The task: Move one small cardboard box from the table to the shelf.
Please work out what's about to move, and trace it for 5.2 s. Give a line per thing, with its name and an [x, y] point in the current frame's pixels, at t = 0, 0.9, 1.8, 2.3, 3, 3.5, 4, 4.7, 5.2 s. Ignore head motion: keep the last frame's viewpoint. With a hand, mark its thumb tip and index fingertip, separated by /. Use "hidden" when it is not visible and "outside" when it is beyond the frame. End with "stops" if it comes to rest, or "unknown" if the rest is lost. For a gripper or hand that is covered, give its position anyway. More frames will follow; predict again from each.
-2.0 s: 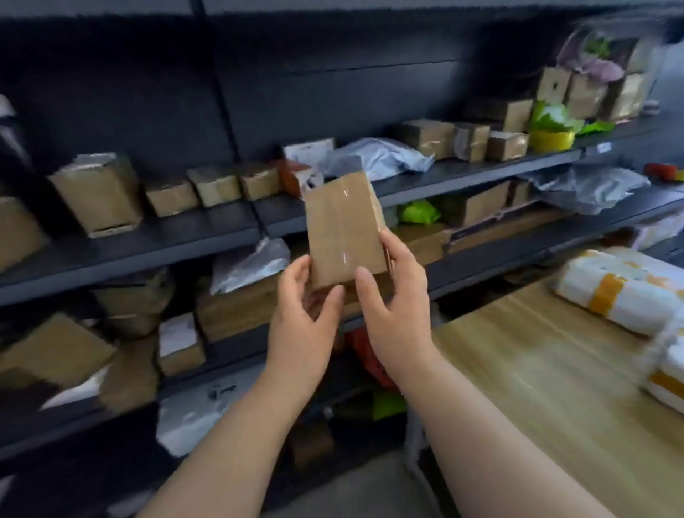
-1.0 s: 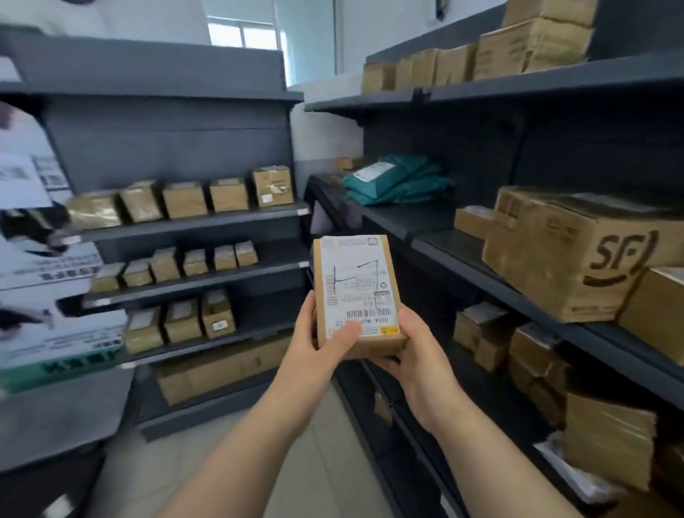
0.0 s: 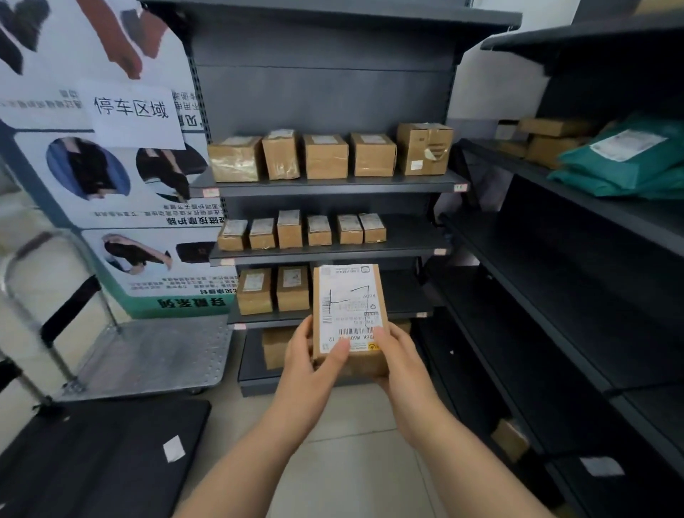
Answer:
small cardboard box with white label: [351, 315] [387, 241] [404, 230] [408, 230] [405, 222] [402, 223] [402, 223] hidden hidden
left hand: [348, 339]/[319, 308] [381, 246]/[369, 240] [400, 233]/[397, 229] [406, 232]/[400, 225] [404, 235]/[405, 215] [413, 232]/[411, 215] [405, 236]/[406, 219] [507, 339]/[531, 314] unknown
right hand: [369, 327]/[370, 317] [398, 243]/[400, 245] [416, 236]/[416, 234] [420, 238]/[421, 234] [413, 232]/[410, 219] [414, 233]/[415, 220] [409, 246]/[417, 233] [518, 373]/[564, 370] unknown

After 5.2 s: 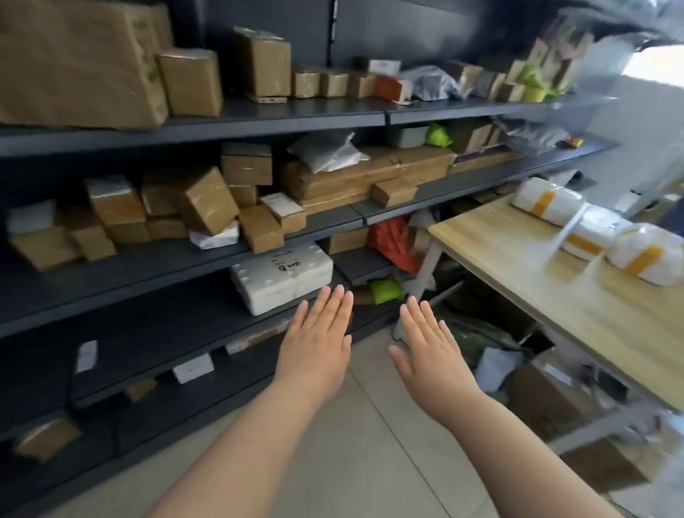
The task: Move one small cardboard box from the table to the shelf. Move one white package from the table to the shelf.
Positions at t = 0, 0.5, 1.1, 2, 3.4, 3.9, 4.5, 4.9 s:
long white foam package with one orange band: [591, 232] [591, 232] [591, 232] [591, 232] [588, 223] [544, 189] [386, 165] [181, 266]
left hand: [350, 324]/[346, 280] [451, 273]/[456, 243] [476, 222]/[488, 201] [564, 220]/[571, 208] [573, 217]/[567, 218] [547, 196]/[538, 188] [407, 200]/[395, 187] [222, 344]/[189, 333]
right hand: [391, 337]/[405, 294] [479, 287]/[495, 261] [502, 241]/[524, 231] [597, 233]/[610, 226] [588, 221]/[599, 223] [559, 207]/[571, 199] [435, 196]/[423, 178] [263, 309]/[253, 277]

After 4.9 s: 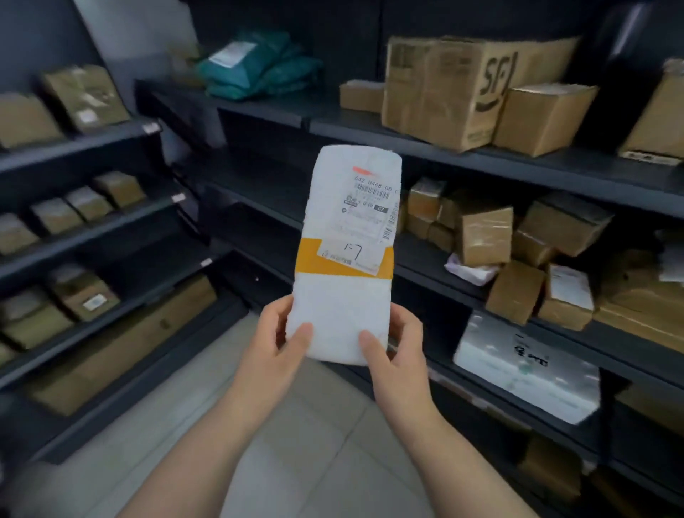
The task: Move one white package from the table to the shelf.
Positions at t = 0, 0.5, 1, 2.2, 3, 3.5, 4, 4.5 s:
long white foam package with one orange band: [347, 254] [217, 224] [179, 197] [148, 153] [142, 143] [145, 150] [142, 149] [128, 151]
left hand: [310, 324]/[302, 296] [207, 270]/[197, 261] [182, 236]/[170, 237] [157, 177]/[147, 169] [154, 173]/[143, 163] [158, 182]/[152, 169] [152, 179]/[141, 159] [140, 189]/[138, 172]
right hand: [363, 334]/[382, 304] [246, 267]/[254, 244] [208, 220]/[211, 210] [178, 174]/[183, 167] [169, 165]/[171, 154] [165, 176]/[164, 169] [162, 174]/[156, 158] [162, 187]/[167, 169]

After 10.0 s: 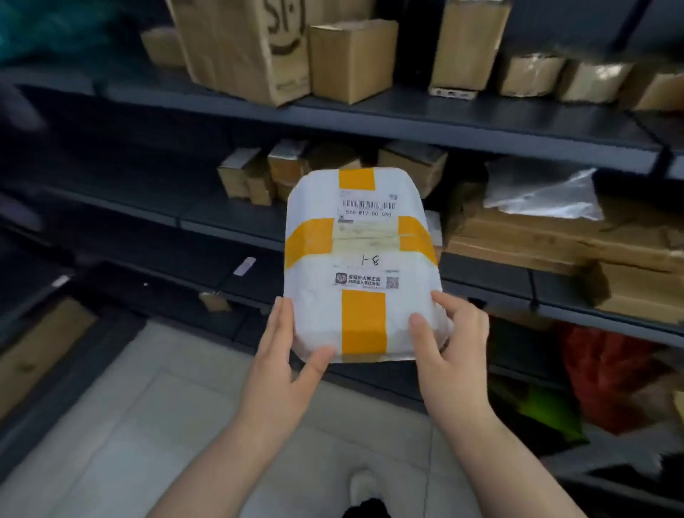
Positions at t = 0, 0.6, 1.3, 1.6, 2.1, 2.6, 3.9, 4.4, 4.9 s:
white foam package with crossed orange tape: [363, 264] [106, 238] outside outside outside outside outside stops
left hand: [331, 346]/[285, 287] [136, 311]/[67, 301] outside outside outside outside outside outside outside
right hand: [413, 314]/[431, 290] [191, 258]/[198, 237] outside outside outside outside outside outside outside

